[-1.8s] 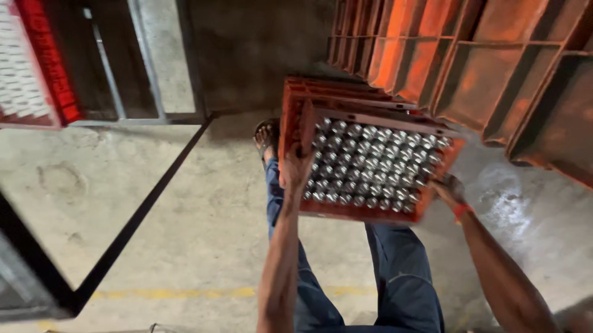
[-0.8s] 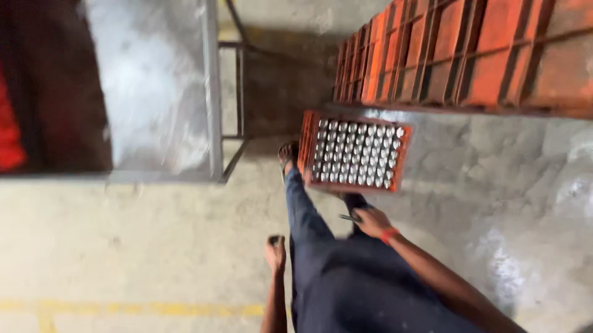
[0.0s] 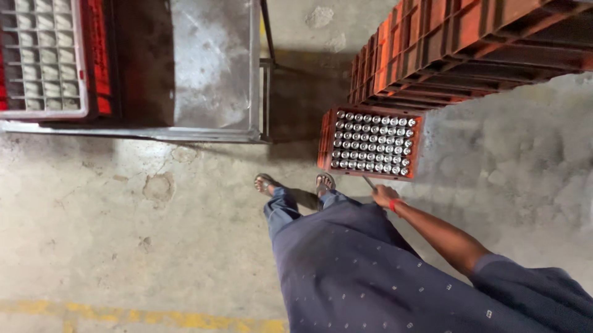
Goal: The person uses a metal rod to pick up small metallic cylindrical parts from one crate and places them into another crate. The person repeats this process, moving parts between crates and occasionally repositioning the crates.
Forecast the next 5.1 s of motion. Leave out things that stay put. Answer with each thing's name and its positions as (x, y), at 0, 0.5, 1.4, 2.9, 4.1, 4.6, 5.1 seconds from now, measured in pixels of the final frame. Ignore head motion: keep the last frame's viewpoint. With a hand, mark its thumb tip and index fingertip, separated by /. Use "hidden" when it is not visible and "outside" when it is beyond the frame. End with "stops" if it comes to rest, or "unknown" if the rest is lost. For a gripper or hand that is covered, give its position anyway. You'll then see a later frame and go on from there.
metal rod tool with round head: (372, 185) (299, 165) (107, 114) (72, 106) (50, 149) (23, 117) (19, 121)
steel trolley: (144, 69) (144, 69) (144, 69) (112, 56) outside outside outside
left hand: (278, 259)/(278, 260) (221, 271)/(224, 272) (81, 196)/(81, 196) (48, 50)/(73, 68) outside outside outside
right hand: (364, 187)/(368, 187) (288, 181)/(289, 180) (85, 110)/(100, 129) (62, 106)/(87, 99) (51, 118)/(71, 128) (21, 92)/(29, 101) (3, 94)/(10, 113)

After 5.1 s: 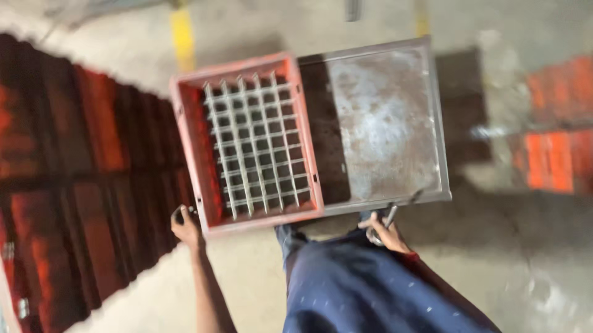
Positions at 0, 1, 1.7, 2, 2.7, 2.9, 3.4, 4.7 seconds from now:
metal rod tool with round head: (384, 225) (380, 142) (429, 138) (464, 164) (417, 152) (414, 150) (418, 149) (422, 146)
steel trolley: (324, 134) (313, 134) (313, 134) (313, 134) (309, 137) (305, 137) (299, 140) (303, 142)
red crate with empty divider grid: (248, 143) (345, 131) (394, 122) stops
left hand: (181, 199)/(182, 198) (301, 225)/(274, 235) (314, 204)/(288, 205) (319, 226)/(331, 217) (340, 191)/(347, 172) (344, 190)/(349, 179) (346, 200)/(356, 189) (369, 189)/(368, 187)
right hand: (369, 208)/(357, 218) (370, 150)/(378, 149) (421, 136)/(424, 140) (449, 146)/(445, 159) (395, 143)/(401, 162) (396, 145)/(399, 161) (402, 147)/(398, 163) (403, 137)/(410, 162)

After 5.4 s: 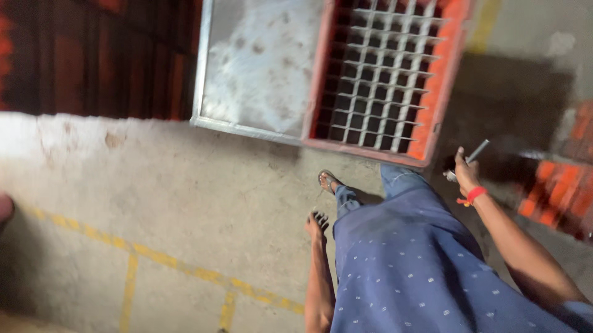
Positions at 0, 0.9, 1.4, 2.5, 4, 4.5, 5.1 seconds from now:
metal rod tool with round head: (468, 160) (430, 110) (432, 113) (439, 211) (438, 115) (480, 114) (140, 91)
steel trolley: (320, 60) (312, 69) (309, 81) (317, 70) stops
red crate with empty divider grid: (385, 72) (385, 72) (385, 72) (381, 71) (375, 79) (388, 109) (388, 109)
left hand: (308, 203)/(317, 201) (349, 146)/(369, 139) (358, 150)/(370, 146) (322, 110)/(307, 91) (308, 122)/(298, 112) (234, 140)/(227, 136) (34, 153)/(46, 148)
right hand: (458, 138)/(447, 155) (410, 101)/(404, 117) (410, 105)/(407, 120) (431, 193)/(423, 210) (425, 111)/(442, 95) (484, 90)/(459, 107) (121, 84)/(126, 90)

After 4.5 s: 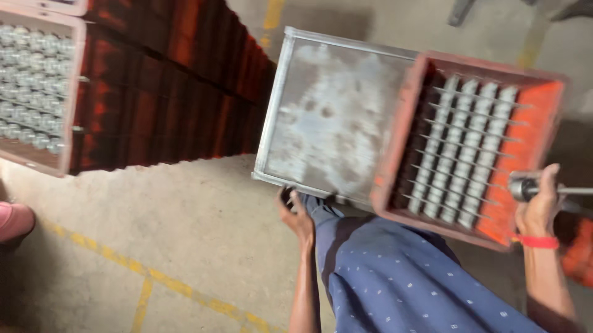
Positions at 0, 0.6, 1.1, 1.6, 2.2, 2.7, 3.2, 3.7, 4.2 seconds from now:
metal rod tool with round head: (547, 190) (215, 143) (173, 108) (274, 181) (346, 251) (331, 282) (318, 234) (447, 238) (536, 159)
red crate of metal cylinders: (28, 93) (28, 93) (46, 88) (115, 123) (265, 187) (329, 172) (343, 133) (332, 119) (325, 114)
left hand: (293, 192)/(285, 186) (105, 195)/(113, 188) (111, 164)/(105, 168) (47, 139)/(22, 129) (216, 150)/(209, 135) (332, 112)/(319, 106) (388, 86)/(375, 68) (325, 101)/(324, 83) (261, 146)/(255, 141)
right hand: (552, 168)/(521, 179) (199, 137)/(197, 139) (144, 121)/(163, 128) (248, 191)/(252, 172) (332, 245)/(343, 234) (315, 267)/(318, 263) (306, 217)/(307, 215) (429, 214)/(414, 222) (509, 157)/(521, 146)

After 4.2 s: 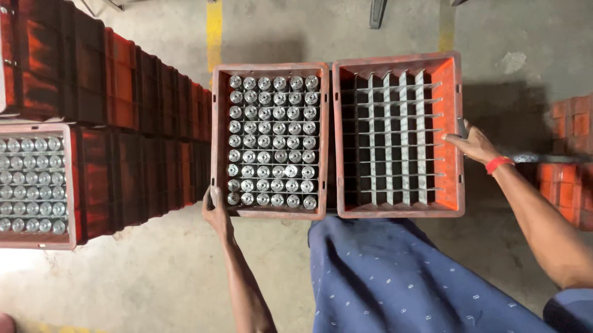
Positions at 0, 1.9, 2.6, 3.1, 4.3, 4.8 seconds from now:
metal rod tool with round head: (462, 130) (447, 121) (451, 125) (453, 128) (414, 198) (399, 202)
small metal cylinder: (310, 202) (310, 202) (310, 202) (310, 202) (310, 202) (324, 206)
left hand: (216, 187)/(211, 184) (225, 170)/(211, 170) (226, 181)/(212, 177) (223, 183)/(210, 180) (314, 214)/(321, 200) (315, 216)/(322, 207)
right hand: (440, 135)/(448, 121) (427, 119)/(432, 103) (436, 130)/(445, 122) (436, 132)/(448, 132) (404, 190)/(390, 190) (378, 213)/(376, 198)

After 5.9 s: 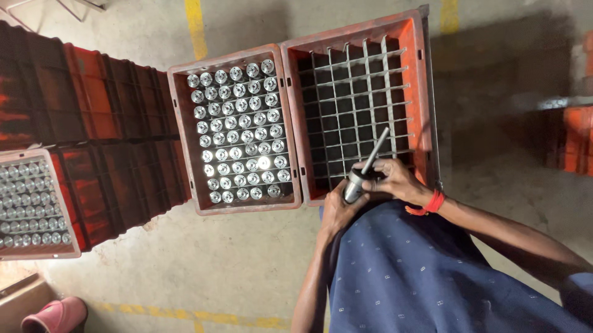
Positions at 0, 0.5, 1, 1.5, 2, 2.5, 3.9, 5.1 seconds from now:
metal rod tool with round head: (370, 159) (383, 153) (384, 160) (373, 160) (376, 165) (391, 150) (386, 157) (384, 155)
small metal cylinder: (352, 191) (321, 191) stops
small metal cylinder: (284, 175) (284, 175) (282, 177) (309, 172) (356, 192) (339, 187) stops
small metal cylinder: (281, 162) (281, 162) (281, 162) (281, 162) (281, 162) (281, 162) (360, 187) (358, 181)
left hand: (365, 197)/(353, 188) (329, 204)/(328, 186) (292, 179)/(286, 168) (323, 174)/(318, 174) (366, 198)/(360, 183) (341, 198)/(341, 178) (368, 191)/(360, 181) (288, 150)/(278, 137)
right hand: (362, 183)/(355, 165) (368, 170)/(367, 158) (368, 180)/(369, 167) (359, 181)/(357, 165) (366, 191)/(360, 170) (374, 167)/(372, 154) (372, 184)/(368, 166) (368, 174)/(367, 162)

